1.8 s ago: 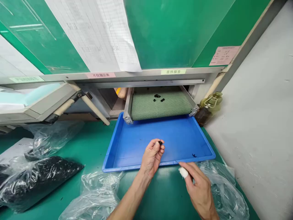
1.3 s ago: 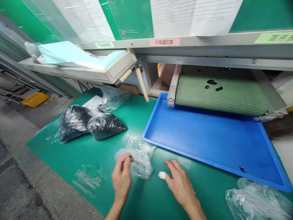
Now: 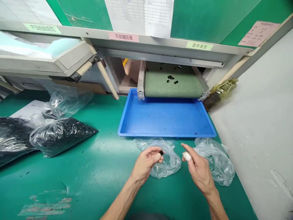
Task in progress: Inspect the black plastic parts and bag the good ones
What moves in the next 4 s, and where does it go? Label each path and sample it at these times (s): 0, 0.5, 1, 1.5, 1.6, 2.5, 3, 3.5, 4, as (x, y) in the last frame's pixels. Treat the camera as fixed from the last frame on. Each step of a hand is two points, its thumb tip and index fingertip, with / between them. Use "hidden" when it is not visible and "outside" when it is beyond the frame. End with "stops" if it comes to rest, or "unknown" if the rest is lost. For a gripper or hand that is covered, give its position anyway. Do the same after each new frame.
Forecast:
slim trimming knife: (175, 147) (179, 144) (176, 134) (177, 129) (177, 129) (172, 129) hidden hidden hidden
small black plastic cap: (161, 152) (161, 136) (158, 123) (160, 123) (160, 123) (159, 121) (150, 140) hidden hidden
left hand: (162, 157)/(161, 152) (163, 138)/(160, 135) (158, 123)/(156, 122) (160, 125)/(158, 122) (161, 125)/(159, 122) (161, 122)/(160, 121) (151, 136)/(153, 139) (167, 161)/(166, 162) unknown
right hand: (188, 155)/(182, 145) (177, 144)/(166, 136) (171, 132)/(162, 126) (169, 128)/(162, 123) (168, 128)/(162, 123) (164, 122)/(161, 127) (174, 151)/(169, 146) (180, 141)/(172, 136) (178, 81)/(178, 83)

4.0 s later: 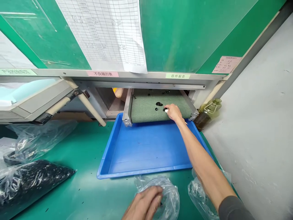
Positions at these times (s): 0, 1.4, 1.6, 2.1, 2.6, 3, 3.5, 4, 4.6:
clear plastic bag: hidden (157, 212) (157, 212) (157, 212) (157, 212) (157, 212) (156, 205) (161, 214) (161, 214)
slim trimming knife: hidden (175, 177) (174, 178) (180, 163) (184, 153) (186, 148) (183, 147) (182, 161) (181, 196)
small black plastic cap: (166, 109) (151, 166) (151, 167) (151, 167) (154, 156) hidden hidden hidden hidden
small black plastic cap: (164, 110) (164, 110) (164, 110) (164, 110) (164, 110) (164, 110) (169, 140) (138, 192) (133, 198)
right hand: (166, 105)/(166, 107) (165, 174)/(155, 166) (166, 176)/(155, 168) (161, 172)/(155, 173) (160, 153)/(158, 159) (174, 139)/(172, 139) (172, 143)/(169, 141) (170, 181)/(158, 172) (173, 189)/(161, 178)

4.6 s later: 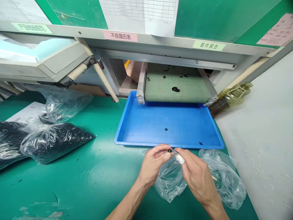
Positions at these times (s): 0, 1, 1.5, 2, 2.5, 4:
clear plastic bag: (169, 178) (169, 178) (169, 178) (169, 178) (169, 178) (162, 177)
slim trimming knife: (191, 166) (189, 165) (186, 163) (183, 161) (180, 159) hidden
small black plastic cap: hidden hidden (170, 127) (171, 114) (176, 112) hidden
small black plastic cap: (166, 130) (166, 130) (166, 130) (166, 130) (166, 130) (174, 158)
left hand: (171, 154)/(169, 148) (169, 153)/(168, 149) (169, 142)/(170, 139) (171, 141)/(170, 138) (171, 138)/(172, 136) (172, 199)/(177, 193)
right hand: (185, 160)/(173, 150) (179, 159)/(169, 151) (172, 144)/(168, 149) (174, 144)/(172, 150) (174, 141)/(172, 146) (178, 165)/(173, 161)

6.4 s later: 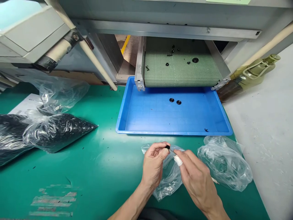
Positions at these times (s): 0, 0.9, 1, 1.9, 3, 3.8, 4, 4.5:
clear plastic bag: (167, 174) (167, 174) (167, 174) (167, 174) (167, 174) (153, 154) stops
slim trimming knife: (193, 166) hidden hidden hidden hidden (212, 201) (204, 198) hidden
small black plastic cap: (168, 147) (170, 143) (170, 141) hidden hidden hidden hidden hidden
larger black plastic disc: (179, 102) (179, 102) (179, 102) (180, 107) (212, 135) (205, 190) (195, 187) (188, 171)
left hand: (168, 150)/(164, 145) (171, 147)/(171, 143) (171, 143)/(170, 139) (174, 138)/(173, 138) (171, 155)/(171, 160) (162, 169)/(165, 163) (182, 182)/(182, 174) (182, 162)/(184, 165)
right hand: (182, 161)/(171, 151) (183, 147)/(174, 146) (187, 140)/(179, 140) (178, 106)/(179, 103) (210, 128)/(200, 124) (199, 180)/(191, 169) (190, 178)/(186, 170) (186, 169)/(181, 166)

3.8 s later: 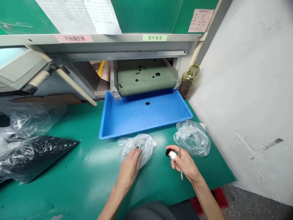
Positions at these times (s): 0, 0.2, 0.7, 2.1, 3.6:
larger black plastic disc: (168, 152) (161, 152) (155, 143) (128, 118) hidden
larger black plastic disc: (147, 103) (147, 103) (147, 103) (145, 104) (142, 112)
left hand: (144, 156)/(147, 152) (157, 156)/(159, 153) (155, 143)/(159, 146) (132, 113)/(133, 115) (139, 107)/(141, 114)
right hand: (170, 152)/(166, 149) (163, 153)/(162, 150) (161, 148)/(157, 148) (144, 104)/(143, 105) (145, 112)/(140, 112)

